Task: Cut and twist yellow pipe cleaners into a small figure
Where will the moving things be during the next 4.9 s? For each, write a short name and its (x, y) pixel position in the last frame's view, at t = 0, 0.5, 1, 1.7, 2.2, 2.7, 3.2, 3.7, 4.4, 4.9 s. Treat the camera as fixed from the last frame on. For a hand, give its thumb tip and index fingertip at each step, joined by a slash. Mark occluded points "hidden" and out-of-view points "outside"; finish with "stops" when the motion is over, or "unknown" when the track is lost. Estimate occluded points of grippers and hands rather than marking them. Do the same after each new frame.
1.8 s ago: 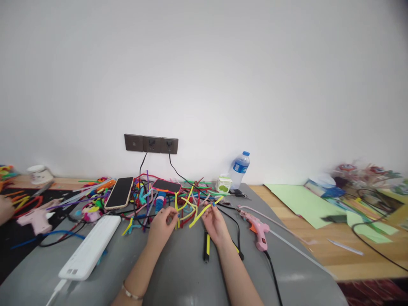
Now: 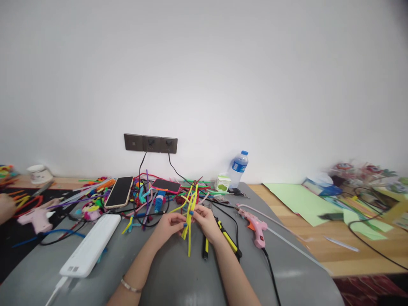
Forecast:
bunch of short yellow pipe cleaners: (189, 218) (188, 221) (187, 222) (188, 225) (187, 226) (188, 236) stops
left hand: (188, 224)/(188, 222) (189, 226)/(189, 227) (191, 228)/(190, 232) (191, 230)/(190, 233) (191, 232)/(188, 234) (190, 245)/(187, 248) (190, 247)/(188, 250) (189, 250)/(186, 252) (189, 249)/(189, 250) (189, 248)/(191, 247)
right hand: (189, 213)/(189, 212) (187, 215)/(189, 216) (196, 207)/(194, 208) (197, 207)/(197, 207) (196, 208)/(196, 208) (199, 209)/(198, 204) (197, 211)/(200, 207) stops

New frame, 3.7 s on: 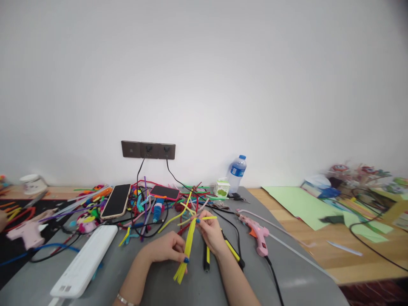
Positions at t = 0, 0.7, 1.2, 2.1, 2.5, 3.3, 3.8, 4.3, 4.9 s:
yellow and black pliers: (221, 244) (221, 244) (221, 244) (221, 244) (221, 244) (221, 244) (221, 244) (211, 235) (231, 242)
bunch of short yellow pipe cleaners: (187, 251) (187, 250) (187, 248) (187, 251) (182, 234) (165, 209) (167, 211) (165, 217) (164, 218)
long yellow pipe cleaner: (193, 230) (192, 231) (192, 229) (192, 230) (189, 221) (189, 232) (180, 234) (172, 239) (171, 242)
left hand: (189, 262)/(187, 265) (190, 261)/(190, 262) (190, 260)/(191, 258) (190, 261)/(189, 261) (186, 238)/(185, 241) (164, 212)/(157, 202) (175, 224)/(175, 219) (182, 227)/(182, 237) (182, 227)/(178, 236)
right hand: (197, 219)/(200, 220) (198, 218)/(202, 218) (198, 217)/(201, 218) (197, 218)/(203, 223) (201, 215)/(205, 212) (199, 215)/(200, 214) (195, 219)/(196, 220) (204, 239)/(213, 221) (233, 236)/(230, 223)

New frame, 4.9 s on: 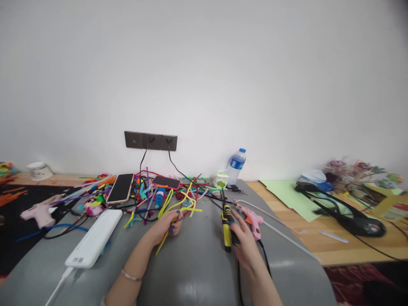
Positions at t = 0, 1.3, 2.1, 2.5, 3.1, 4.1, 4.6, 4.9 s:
yellow and black pliers: (227, 225) (194, 246) (194, 246) (195, 245) hidden (229, 240) (215, 248) (213, 250)
bunch of short yellow pipe cleaners: (166, 204) (166, 203) (166, 203) (166, 203) (166, 203) (163, 201) (170, 197) (170, 197)
long yellow pipe cleaner: (172, 224) (172, 221) (174, 224) (173, 226) (165, 239) hidden hidden hidden
left hand: (182, 212)/(179, 220) (181, 208)/(178, 219) (185, 214)/(180, 225) (185, 213)/(180, 225) (182, 211)/(179, 221) (164, 201)/(161, 198) (168, 211)/(179, 201) (169, 213)/(175, 200)
right hand: (229, 221)/(227, 210) (192, 257)/(187, 249) stops

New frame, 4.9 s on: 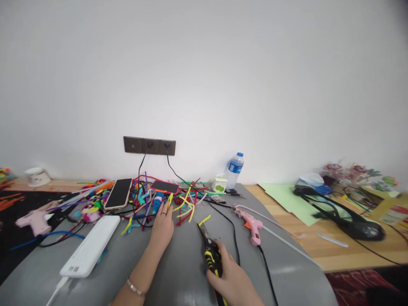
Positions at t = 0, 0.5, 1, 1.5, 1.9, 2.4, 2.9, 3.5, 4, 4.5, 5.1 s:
yellow and black pliers: (212, 257) (214, 256) (221, 240) (219, 229) (225, 229) stops
bunch of short yellow pipe cleaners: (169, 202) (170, 196) (191, 225) (189, 217) (166, 198) (164, 197) (161, 199) (182, 211) (181, 210) (183, 212) (170, 200)
long yellow pipe cleaner: (180, 207) (180, 207) (180, 207) (180, 207) (180, 207) (178, 211) (198, 207) (196, 212) (192, 213) (191, 209) (185, 206)
left hand: (167, 218)/(174, 205) (169, 212)/(173, 200) (183, 226)/(184, 239) (184, 223)/(182, 229) (164, 207)/(168, 202) (163, 208)/(167, 205) (163, 210)/(166, 204) (184, 221)/(186, 222) (183, 223)/(185, 212) (183, 223)/(186, 216) (170, 209)/(171, 206)
right hand: (213, 270)/(213, 243) (213, 269)/(213, 243) (217, 243)/(227, 230) (217, 230)/(228, 218) (203, 219)/(199, 209) (185, 220)/(175, 209) (199, 209)/(197, 206) (201, 209)/(200, 207) (199, 212)/(194, 205) (196, 211)/(195, 203) (187, 212)/(187, 217)

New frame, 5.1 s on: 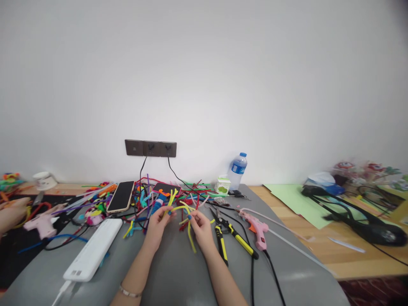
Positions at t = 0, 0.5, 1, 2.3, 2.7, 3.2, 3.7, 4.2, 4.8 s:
bunch of short yellow pipe cleaners: (171, 202) (182, 211) (185, 218) (188, 224) (187, 223) (180, 214) (184, 218) (184, 219) (187, 226)
long yellow pipe cleaner: (186, 209) (192, 209) (192, 210) (194, 209) (195, 210) (187, 199) (190, 203) (190, 209) (193, 212)
left hand: (171, 212)/(172, 209) (182, 221)/(184, 218) (183, 223)/(186, 220) (188, 234)/(187, 231) (189, 232)/(186, 230) (181, 219)/(179, 219) (186, 224)/(185, 224) (187, 226)/(185, 227) (188, 234)/(188, 236)
right hand: (189, 215)/(189, 220) (196, 212)/(194, 214) (194, 212)/(193, 215) (195, 212)/(197, 212) (195, 212)/(197, 212) (194, 215)/(193, 224) (186, 218)/(187, 221) (182, 220)/(186, 225) (185, 218)/(186, 223)

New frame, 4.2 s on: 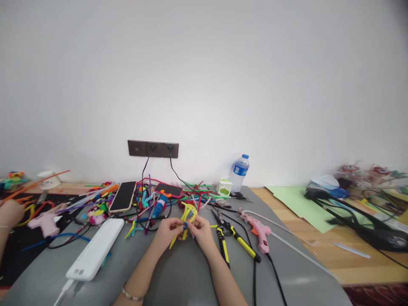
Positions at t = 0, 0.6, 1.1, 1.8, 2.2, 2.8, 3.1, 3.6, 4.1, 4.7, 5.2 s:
yellow and black pliers: (228, 237) (228, 237) (228, 237) (228, 237) (228, 237) (228, 237) (226, 234) (240, 243) (211, 255) (209, 250) (216, 253)
bunch of short yellow pipe cleaners: (186, 220) (188, 227) (189, 228) (189, 230) (189, 228) (188, 223) (188, 220) (186, 220) (189, 223) (189, 220) (188, 218)
left hand: (189, 227)/(187, 229) (190, 235)/(189, 237) (190, 236)/(189, 239) (189, 237)/(189, 239) (190, 236)/(188, 240) (190, 232)/(186, 233) (190, 230)/(184, 232) (189, 229)/(184, 231) (189, 233)/(186, 234) (186, 231)/(189, 233) (184, 230)/(188, 231)
right hand: (184, 221)/(188, 227) (187, 219)/(188, 224) (201, 213)/(202, 220) (194, 214)/(189, 220) (202, 212)/(196, 219) (212, 219)/(211, 213) (222, 250)/(234, 231) (238, 245)/(241, 231) (220, 253)/(199, 258) (212, 246)/(200, 253) (212, 249)/(207, 246)

